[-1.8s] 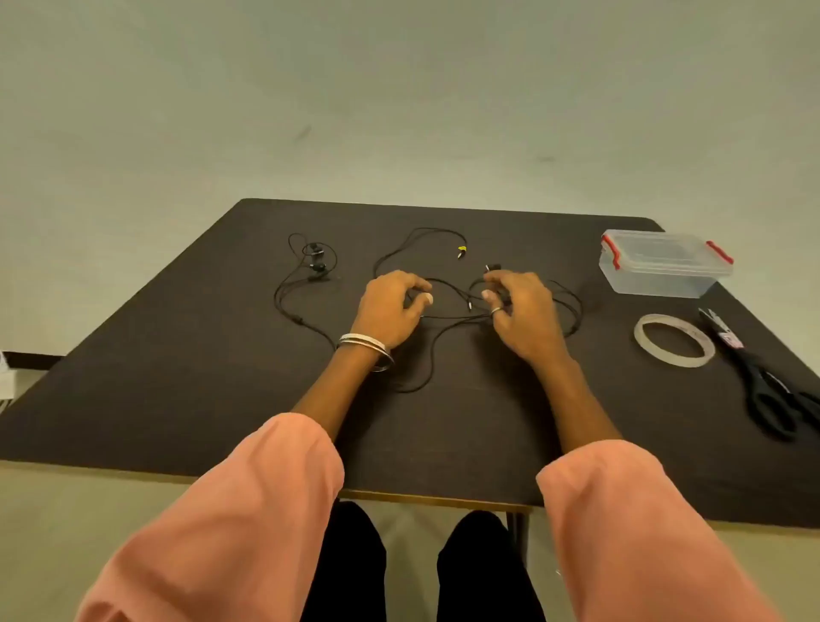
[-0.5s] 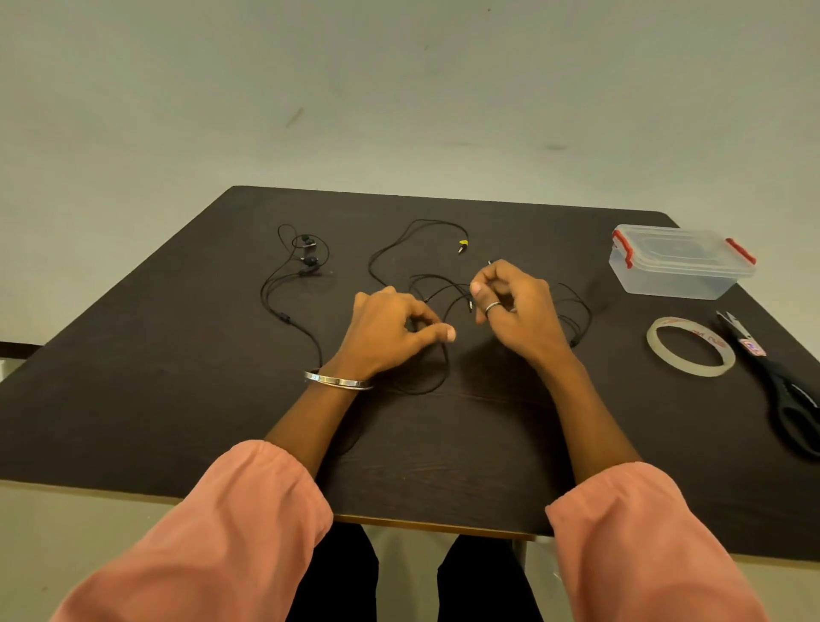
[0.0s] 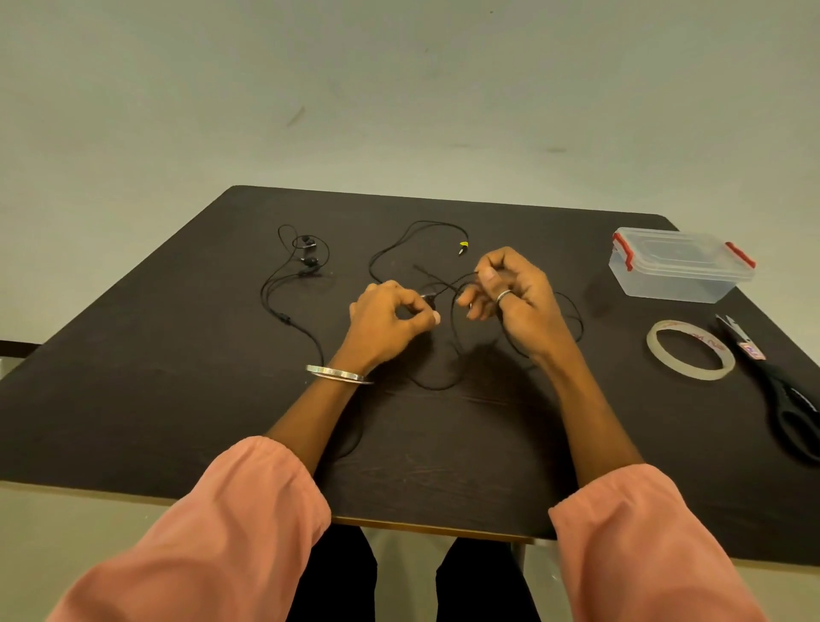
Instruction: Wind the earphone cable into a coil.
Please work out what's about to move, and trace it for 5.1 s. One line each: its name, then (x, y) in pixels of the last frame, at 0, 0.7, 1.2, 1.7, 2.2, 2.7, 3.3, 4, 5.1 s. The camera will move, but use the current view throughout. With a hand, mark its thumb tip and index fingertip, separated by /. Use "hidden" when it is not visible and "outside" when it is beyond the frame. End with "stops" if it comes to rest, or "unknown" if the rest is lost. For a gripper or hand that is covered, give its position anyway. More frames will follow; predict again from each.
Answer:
black wired earphones: (459, 295) (504, 283) (474, 274) (489, 229) (503, 292) (480, 202) (461, 272) (486, 177) (508, 213)
left hand: (439, 315)/(433, 316) (372, 272)/(374, 286) (346, 160)/(335, 174) (390, 112)/(410, 118) (467, 171)/(450, 189) (371, 102)/(398, 139) (343, 156)/(354, 193) (427, 163)/(428, 180) (400, 238)/(395, 254)
right hand: (485, 268)/(477, 278) (646, 268)/(631, 267) (591, 298)/(596, 297) (489, 246)/(472, 255) (552, 176)/(530, 211) (538, 236)/(525, 263) (549, 257)/(538, 265) (582, 193)/(571, 176) (702, 181)/(676, 175)

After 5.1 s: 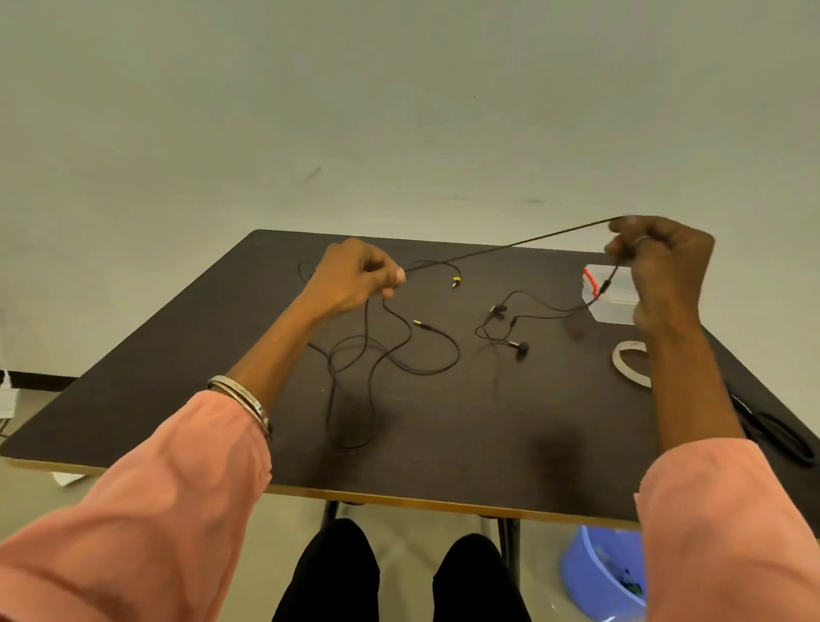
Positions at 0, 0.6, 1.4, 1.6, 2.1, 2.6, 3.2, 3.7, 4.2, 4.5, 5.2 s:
black wired earphones: (487, 251) (495, 330) (496, 361) (505, 361) (524, 365) (527, 368) (534, 368) (528, 375) (525, 378) (471, 354) (466, 356)
left hand: (404, 270)/(399, 283) (466, 259)/(464, 276) (470, 257)/(470, 275) (467, 259)/(467, 274) (444, 284)/(444, 303) (440, 297)/(454, 312) (416, 300)/(442, 295) (400, 310)/(418, 295) (403, 312)/(407, 294) (446, 351)/(465, 334) (437, 334)/(465, 335)
right hand: (629, 228)/(610, 223) (470, 276)/(463, 272) (479, 371)/(470, 267) (469, 324)/(457, 289) (632, 230)/(616, 223) (514, 308)/(527, 260) (449, 327)/(445, 310) (432, 363)/(428, 351) (422, 359)/(423, 358) (457, 328)/(456, 326) (473, 324)/(460, 316)

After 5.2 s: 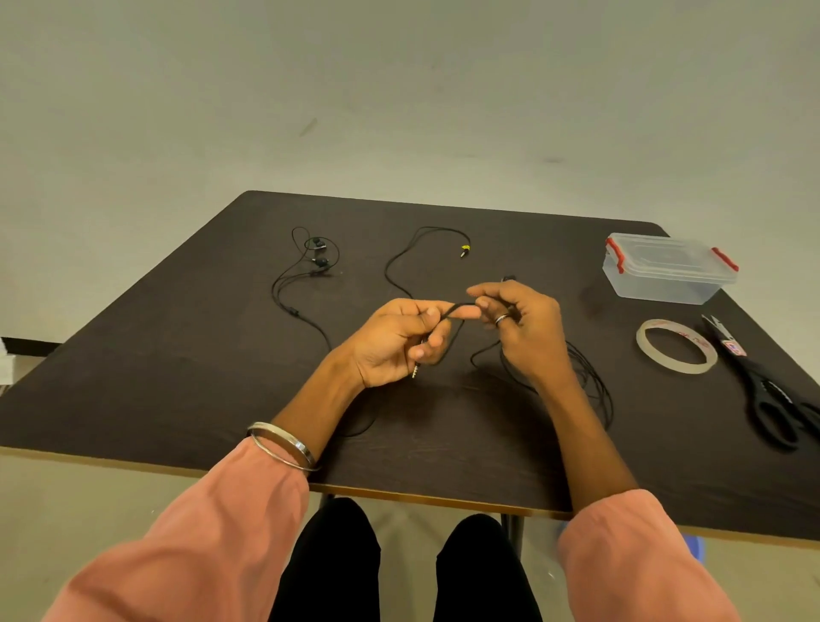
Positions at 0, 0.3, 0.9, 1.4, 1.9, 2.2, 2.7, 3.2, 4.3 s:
black wired earphones: (477, 336) (436, 308) (419, 342) (445, 329) (477, 331) (441, 296) (405, 311) (450, 322) (393, 301)
left hand: (444, 311)/(476, 313) (406, 281)/(427, 269) (397, 289)/(413, 280) (438, 327)/(451, 299) (461, 331)/(492, 343) (419, 285)/(452, 278) (398, 284)/(412, 272) (441, 324)/(469, 315) (387, 276)/(402, 268)
right hand: (485, 299)/(471, 291) (451, 332)/(439, 323) (430, 360)/(422, 357) (455, 313)/(456, 314) (513, 273)/(507, 288) (484, 291)/(480, 307) (421, 357)/(418, 352) (462, 301)/(461, 304) (425, 351)/(416, 334)

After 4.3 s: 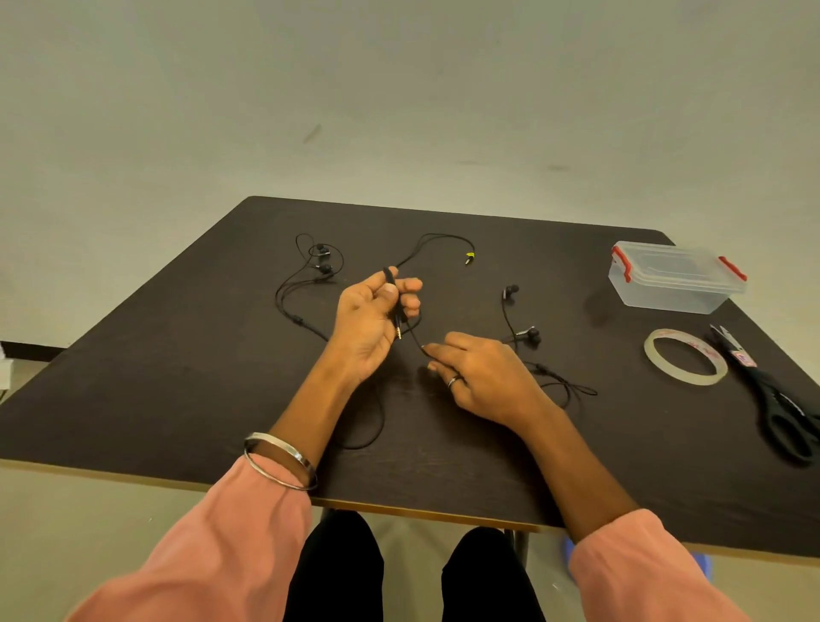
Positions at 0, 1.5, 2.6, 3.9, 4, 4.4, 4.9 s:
black wired earphones: (400, 310) (438, 316) (407, 306) (452, 320) (445, 317) (451, 311) (443, 312)
left hand: (393, 285)/(409, 277) (418, 289)/(451, 296) (404, 295)/(424, 287) (440, 314)/(463, 321) (429, 305)/(451, 308) (427, 306)/(444, 307) (433, 304)/(452, 298)
right hand: (432, 361)/(422, 343) (460, 327)/(455, 324) (451, 325)/(441, 317) (506, 315)/(490, 301) (491, 321)/(481, 298) (565, 274)/(566, 262) (439, 333)/(452, 289)

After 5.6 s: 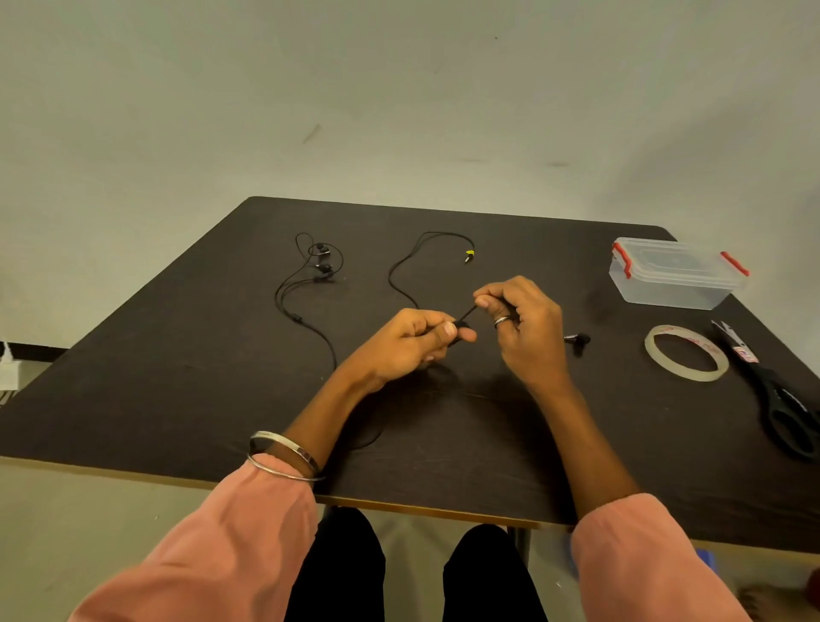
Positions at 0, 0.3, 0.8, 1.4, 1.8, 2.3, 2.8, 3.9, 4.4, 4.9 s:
black wired earphones: (457, 328) (441, 316) (399, 294) (413, 307) (388, 302) (419, 312) (466, 331) (452, 331) (461, 332) (453, 337)
left hand: (451, 321)/(470, 336) (425, 292)/(457, 300) (389, 277)/(412, 267) (415, 304)/(427, 279) (388, 287)/(398, 278) (420, 313)/(438, 310) (463, 337)/(481, 346) (436, 310)/(452, 331) (454, 320)/(454, 320) (443, 313)/(452, 310)
right hand: (485, 294)/(479, 295) (470, 311)/(456, 300) (455, 343)/(442, 332) (441, 333)/(443, 337) (430, 355)/(428, 348) (443, 331)/(438, 323) (475, 312)/(462, 304) (468, 321)/(453, 284) (482, 329)/(459, 314) (459, 330)/(457, 297)

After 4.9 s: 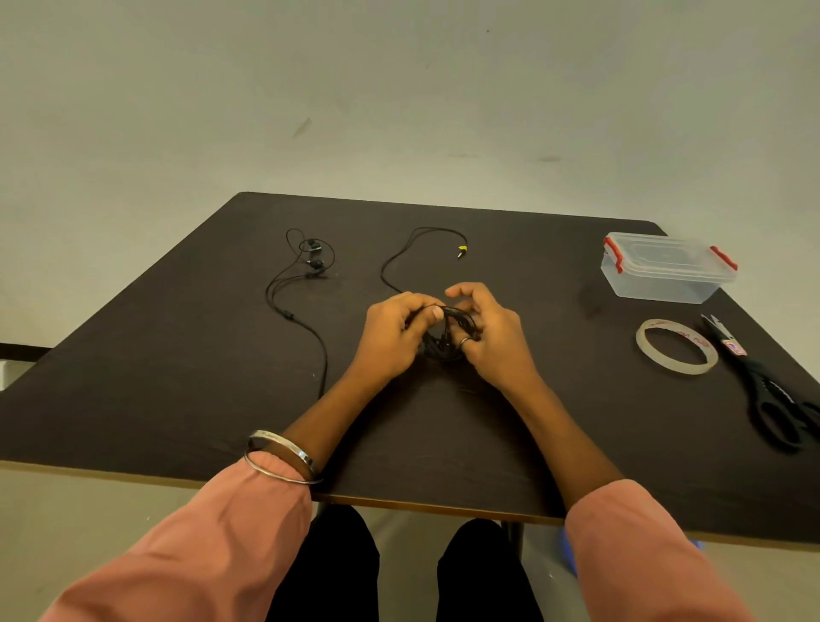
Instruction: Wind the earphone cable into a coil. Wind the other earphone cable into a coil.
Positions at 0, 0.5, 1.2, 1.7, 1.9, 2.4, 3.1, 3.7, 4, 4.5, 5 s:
black wired earphones: (445, 332) (446, 332) (440, 325) (428, 328) (432, 331) (431, 335) (446, 339) (528, 341) (534, 335) (539, 343) (539, 343)
left hand: (435, 309)/(444, 306) (433, 309)/(446, 299) (424, 300)/(436, 295) (416, 292)/(426, 293) (423, 299)/(430, 299) (425, 301)/(430, 299) (435, 310)/(443, 310) (499, 321)/(499, 314) (507, 316)/(507, 307) (486, 306)/(494, 301) (387, 324)/(358, 314)
right hand: (451, 326)/(449, 292) (454, 316)/(445, 299) (454, 310)/(457, 294) (471, 337)/(448, 325) (489, 347)/(449, 341) (438, 329)/(447, 312) (459, 327)/(451, 306) (541, 342)/(537, 314) (550, 329)/(547, 313) (559, 314)/(545, 312) (449, 312)/(436, 300)

